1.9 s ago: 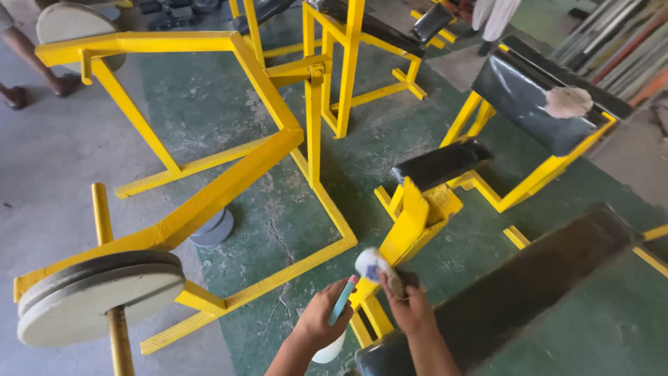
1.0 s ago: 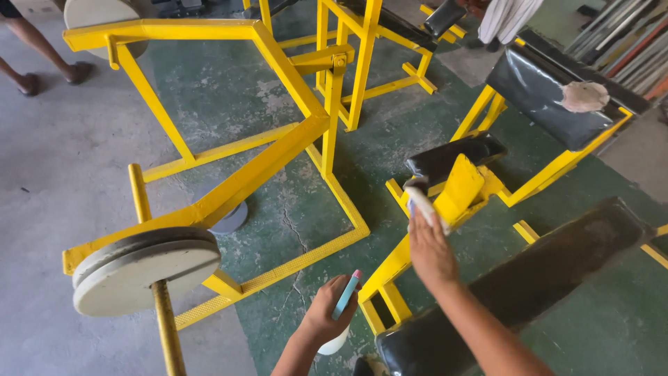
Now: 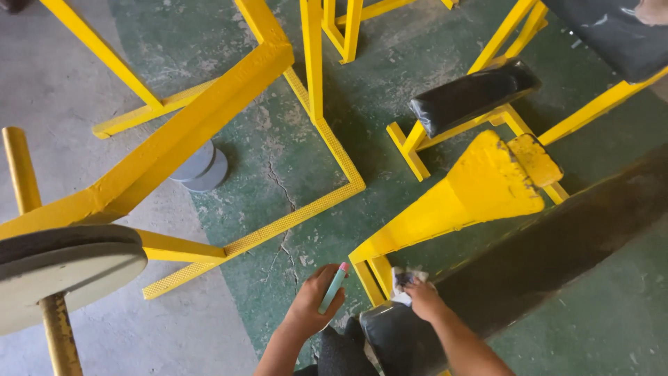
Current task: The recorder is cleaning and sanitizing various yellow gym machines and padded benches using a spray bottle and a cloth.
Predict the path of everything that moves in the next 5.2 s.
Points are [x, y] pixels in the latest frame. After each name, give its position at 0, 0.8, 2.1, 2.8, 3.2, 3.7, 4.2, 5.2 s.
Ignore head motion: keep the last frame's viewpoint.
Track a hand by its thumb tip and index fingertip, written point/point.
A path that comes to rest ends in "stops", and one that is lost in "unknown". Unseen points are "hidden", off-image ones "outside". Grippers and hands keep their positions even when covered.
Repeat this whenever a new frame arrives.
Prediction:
white spray bottle with teal trigger head: [330, 295] [325, 294] outside outside [187, 273] [196, 246] [188, 248] [51, 357]
purple-grey and white cleaning cloth: [407, 284] [375, 279] [146, 375] [228, 170] [159, 187] [268, 70] [215, 126] [27, 259]
left hand: [341, 292]/[345, 273] [341, 294]/[346, 273] outside [169, 356]/[150, 323] [191, 248]/[161, 215] [196, 217]/[170, 182] [193, 219]/[169, 185] [44, 320]/[37, 272]
right hand: [411, 294]/[401, 286] [375, 284]/[371, 272] outside [240, 186]/[233, 165] [187, 215]/[152, 200] [291, 82]/[273, 62] [236, 144]/[209, 127] [100, 242]/[71, 267]

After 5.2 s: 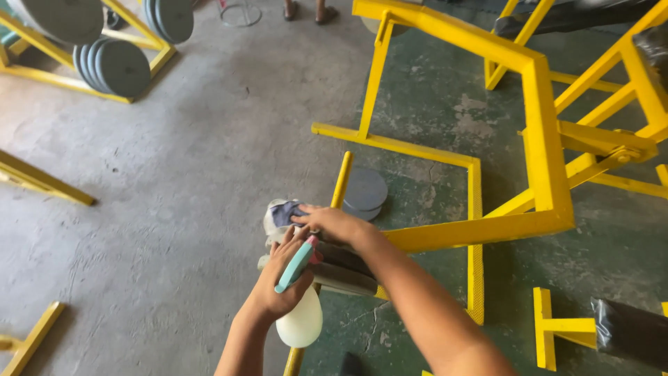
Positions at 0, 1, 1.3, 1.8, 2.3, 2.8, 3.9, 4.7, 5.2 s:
white spray bottle with teal trigger head: [299, 298] [300, 301] [295, 290] [263, 316] [268, 342] outside outside [165, 247] [167, 200]
purple-grey and white cleaning cloth: [286, 218] [329, 189] [348, 208] [355, 272] [326, 271] [320, 356] [297, 345] [228, 204] [285, 122]
left hand: [307, 275]/[318, 247] [311, 273]/[310, 235] [305, 262]/[307, 231] [276, 301]/[288, 274] [285, 327]/[297, 308] [285, 366]/[291, 350] outside [178, 246]/[194, 222] [177, 200]/[197, 185]
right hand: [320, 234]/[298, 237] [345, 200]/[324, 192] [378, 221]/[356, 215] [370, 311]/[359, 289] [309, 294]/[309, 284] [330, 364]/[314, 348] [306, 363]/[297, 343] [233, 206]/[233, 201] [284, 144]/[299, 118]

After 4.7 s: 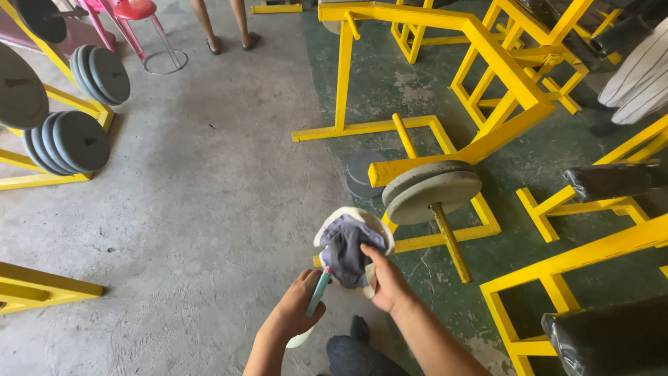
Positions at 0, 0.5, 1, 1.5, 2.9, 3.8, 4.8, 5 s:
white spray bottle with teal trigger head: [309, 310] [289, 263] [308, 233] [303, 221] [340, 218] [351, 239] [350, 222] [355, 223]
purple-grey and white cleaning cloth: [352, 247] [365, 155] [359, 204] [370, 206] [394, 203] [430, 242] [394, 255] [405, 221]
left hand: [320, 305]/[327, 275] [300, 260]/[312, 238] [319, 233]/[332, 213] [315, 223]/[329, 199] [353, 223]/[364, 198] [361, 245]/[369, 222] [365, 229]/[369, 209] [365, 230]/[373, 210]
right hand: [364, 247]/[349, 243] [369, 176]/[381, 148] [349, 219]/[352, 204] [338, 208]/[351, 189] [371, 230]/[393, 200] [412, 251]/[428, 240] [380, 257]/[385, 256] [395, 222]/[409, 219]

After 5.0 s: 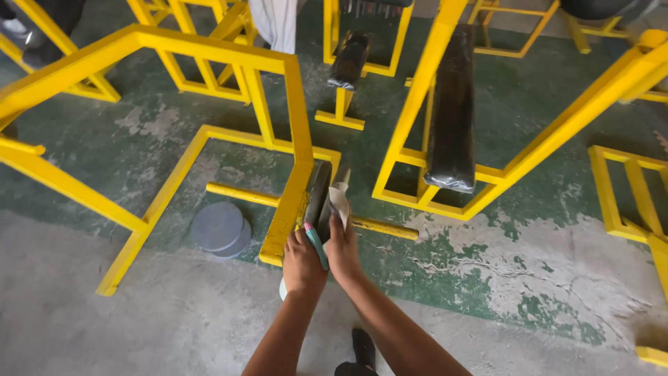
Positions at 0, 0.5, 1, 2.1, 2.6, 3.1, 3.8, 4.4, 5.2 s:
white spray bottle with teal trigger head: [308, 259] [313, 252] [316, 250] [323, 258] [330, 261] [331, 277] [336, 303] outside outside
purple-grey and white cleaning cloth: [338, 207] [359, 158] [359, 166] [349, 252] [388, 219] [376, 231] [399, 219] [293, 315] [329, 366]
left hand: [320, 251]/[303, 231] [329, 239]/[309, 219] [331, 236]/[310, 218] [341, 241]/[319, 230] [336, 246]/[318, 229] [336, 266]/[325, 245] [341, 291]/[334, 269] [300, 363]/[286, 340] outside
right hand: [336, 217]/[335, 202] [360, 153]/[353, 154] [355, 171]/[348, 172] [349, 265]/[341, 253] [374, 236]/[374, 209] [363, 231]/[363, 226] [394, 241]/[388, 223] [309, 322]/[295, 318] outside/[326, 365]

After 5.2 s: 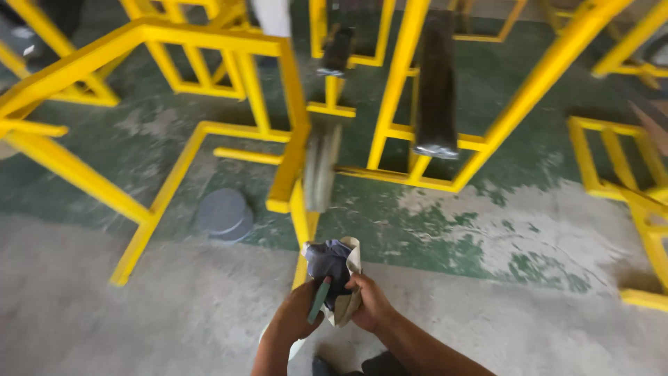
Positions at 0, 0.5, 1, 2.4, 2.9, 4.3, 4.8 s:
white spray bottle with teal trigger head: [308, 316] [402, 325] outside outside outside hidden hidden
purple-grey and white cleaning cloth: [335, 272] [447, 294] outside outside outside hidden hidden
left hand: [320, 311]/[323, 283] [416, 328]/[427, 301] outside outside outside unknown
right hand: [349, 282]/[333, 274] [461, 313]/[446, 296] outside outside outside unknown

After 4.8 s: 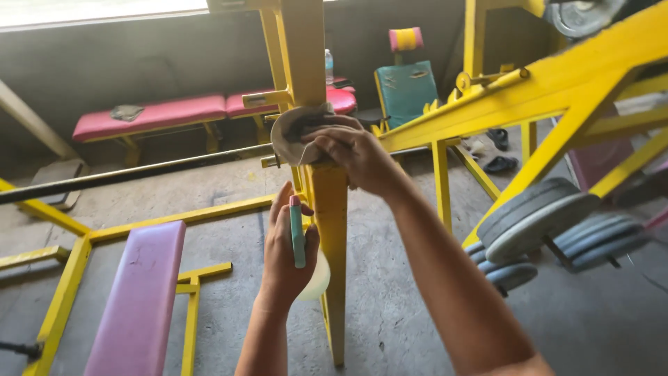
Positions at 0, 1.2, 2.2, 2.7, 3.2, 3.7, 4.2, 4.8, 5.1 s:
white spray bottle with teal trigger head: [304, 253] [329, 249] [243, 275] [288, 246] [307, 229] [283, 227] [288, 235] [288, 242] [287, 235]
purple-grey and white cleaning cloth: [305, 136] [372, 167] [340, 248] [346, 147] [353, 273] [378, 266] [361, 301] [325, 134] [334, 170]
left hand: [308, 225]/[303, 203] [345, 213]/[329, 198] [254, 255]/[260, 235] [301, 229]/[305, 194] [322, 216]/[326, 184] [294, 217]/[297, 181] [303, 229]/[309, 190] [302, 237]/[312, 201] [296, 236]/[306, 201]
right hand: [319, 144]/[307, 140] [377, 189]/[384, 149] [350, 241]/[347, 230] [348, 198]/[333, 174] [345, 293]/[341, 274] [393, 264]/[389, 249] [355, 300]/[374, 296] [319, 164]/[320, 132] [321, 192]/[323, 170]

